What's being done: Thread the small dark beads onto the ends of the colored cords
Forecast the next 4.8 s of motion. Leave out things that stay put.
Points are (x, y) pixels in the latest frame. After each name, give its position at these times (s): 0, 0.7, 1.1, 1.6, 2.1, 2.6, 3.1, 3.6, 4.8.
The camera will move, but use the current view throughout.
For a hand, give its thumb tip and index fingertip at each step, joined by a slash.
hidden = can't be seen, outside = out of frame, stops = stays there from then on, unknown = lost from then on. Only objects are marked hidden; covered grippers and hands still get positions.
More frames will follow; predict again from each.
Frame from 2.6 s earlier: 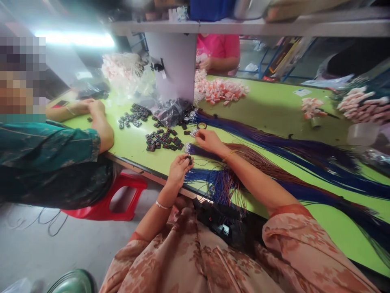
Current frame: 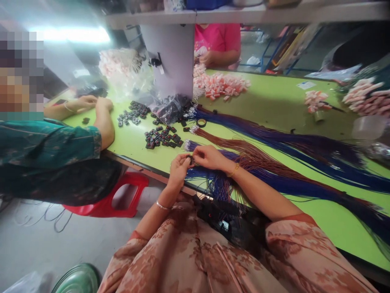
small black connector bead: hidden hidden (163, 148) (177, 155) (180, 157) (182, 158) (183, 160) (184, 160) (187, 158)
thin blue cord: hidden hidden (188, 154) (185, 159) (186, 159) (186, 160) (195, 166) (196, 166) hidden
thin purple cord: hidden hidden hidden hidden hidden hidden (201, 140) (199, 139) (192, 158)
left hand: (192, 159)/(191, 157) (172, 150)/(176, 143) (165, 151)/(166, 146) (178, 158)/(178, 152) (180, 159)/(180, 154) (183, 160)/(181, 156) (186, 160)/(182, 157) (186, 159)/(183, 156) (189, 159)/(185, 154)
right hand: (196, 156)/(196, 158) (193, 161)/(193, 161) (189, 156)/(189, 158) (187, 159)/(188, 160) (188, 161)/(189, 162) (187, 162)/(187, 164) (200, 142)/(200, 143) (199, 141)/(198, 142) (191, 160)/(193, 163)

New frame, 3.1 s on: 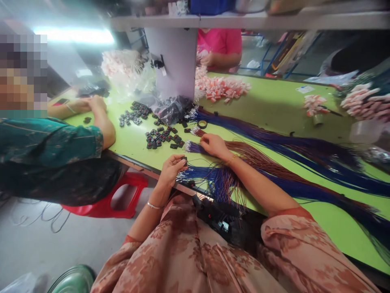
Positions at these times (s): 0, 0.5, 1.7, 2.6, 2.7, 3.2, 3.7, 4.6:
small black connector bead: (185, 160) (185, 160) (188, 158) (189, 158) (190, 158) (188, 156) (189, 158) (193, 162)
thin purple cord: (202, 142) (200, 141) (193, 158) (204, 159) (204, 159) hidden hidden hidden
thin brown cord: hidden hidden hidden (203, 138) (204, 138) (193, 143) (195, 155) (199, 158)
left hand: (187, 161)/(184, 157) (187, 160)/(185, 156) (190, 159)/(187, 155) (190, 157)/(187, 154) (190, 157)/(188, 154) (189, 156)/(187, 153) (189, 157)/(187, 153) (198, 166)/(196, 161)
right hand: (202, 144)/(201, 145) (200, 143)/(199, 143) (192, 161)/(194, 164) (203, 143)/(204, 144) (203, 142)/(203, 144) (192, 148)/(192, 149) (195, 158)/(197, 158) (198, 156)/(198, 159)

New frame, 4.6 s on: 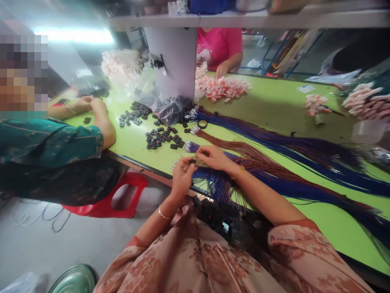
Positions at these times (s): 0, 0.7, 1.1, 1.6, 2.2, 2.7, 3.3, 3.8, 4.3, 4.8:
small black connector bead: hidden hidden (167, 149) (169, 156) (179, 158) (182, 161) (184, 162) (183, 158) (186, 157) (187, 159)
thin blue cord: hidden hidden (193, 158) (186, 154) (186, 158) (186, 161) (189, 163) hidden hidden hidden
thin purple cord: hidden hidden hidden hidden hidden hidden hidden (201, 146) (192, 147) (193, 157)
left hand: (197, 166)/(196, 161) (178, 151)/(184, 146) (168, 153)/(169, 147) (169, 154)/(166, 151) (179, 160)/(178, 153) (183, 162)/(181, 156) (186, 163)/(182, 158) (184, 158)/(183, 154) (185, 157)/(185, 152) (187, 158)/(186, 152)
right hand: (198, 157)/(198, 159) (195, 165)/(194, 167) (193, 160)/(193, 162) (188, 157)/(187, 159) (187, 160)/(189, 164) (186, 163)/(187, 166) (190, 163)/(190, 166) (201, 147)/(201, 148) (192, 151)/(192, 153) (192, 160)/(194, 160)

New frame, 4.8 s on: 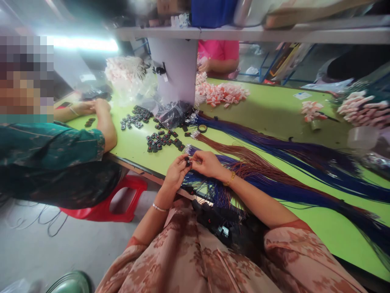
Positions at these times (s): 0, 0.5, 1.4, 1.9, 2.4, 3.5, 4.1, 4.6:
small black connector bead: (188, 162) (188, 161) (193, 162) (193, 162) (192, 161) (193, 163) (204, 188) hidden
thin brown cord: hidden hidden (209, 140) (212, 137) (194, 145) (197, 163) hidden hidden
left hand: (188, 162)/(187, 156) (189, 162)/(187, 157) (193, 161)/(191, 157) (193, 162)/(191, 158) (192, 162)/(190, 158) (195, 164)/(192, 159) (212, 187)/(215, 180) (191, 159)/(195, 155)
right hand: (193, 163)/(195, 163) (193, 164)/(194, 165) (209, 140)/(209, 141) (212, 136)/(211, 136) (194, 146)/(195, 148) (198, 162)/(199, 165) (201, 160)/(201, 164) (196, 170)/(197, 172)

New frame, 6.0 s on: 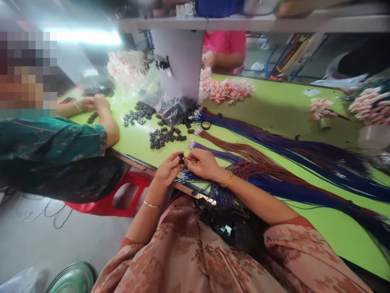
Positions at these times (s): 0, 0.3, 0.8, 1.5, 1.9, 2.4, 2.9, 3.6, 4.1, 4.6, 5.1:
small black connector bead: (182, 159) (182, 159) (183, 157) (187, 159) (187, 160) (185, 160) (186, 161) (186, 161) (189, 160) stops
thin purple cord: hidden hidden hidden hidden hidden (205, 149) (209, 147) (212, 144) (200, 138) (198, 157) (196, 159)
left hand: (181, 158)/(182, 153) (182, 159)/(182, 154) (184, 158)/(182, 154) (188, 159)/(186, 155) (189, 160)/(187, 157) (185, 159)/(184, 156) (186, 159)/(186, 156) (186, 160)/(186, 156) (189, 160)/(189, 156) stops
right hand: (190, 162)/(190, 163) (189, 163)/(189, 164) (188, 161)/(191, 164) (191, 163)/(191, 164) (191, 164)/(191, 166) (206, 152)/(206, 149) (210, 148)/(210, 148) (212, 146)/(211, 146) (199, 142)/(202, 142) (196, 157)/(200, 161) (197, 159)/(201, 165)

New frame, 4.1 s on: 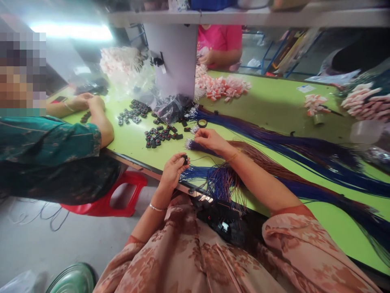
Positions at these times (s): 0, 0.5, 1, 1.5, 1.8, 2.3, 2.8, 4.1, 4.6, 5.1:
small black connector bead: hidden hidden hidden hidden hidden hidden hidden hidden (150, 141) (184, 159)
thin purple cord: (196, 137) (194, 155) (193, 157) (194, 159) hidden hidden hidden hidden hidden hidden
thin brown cord: hidden hidden hidden hidden (200, 146) (197, 157) (196, 159) hidden hidden hidden
left hand: (185, 159)/(185, 155) (187, 156)/(186, 152) (188, 158)/(186, 153) (192, 159)/(188, 155) (187, 159)/(185, 156) (189, 158)/(188, 154) (190, 159)/(188, 154) (196, 171)/(199, 165) (150, 150)/(153, 142) (185, 160)/(184, 154)
right hand: (196, 140)/(198, 141) (192, 156)/(197, 159) (193, 157)/(197, 163) (194, 161)/(195, 164) (198, 148)/(199, 148) (197, 157)/(199, 160) (197, 158)/(199, 162) (196, 167)/(196, 169) (196, 162)/(196, 163) (199, 167)/(199, 169)

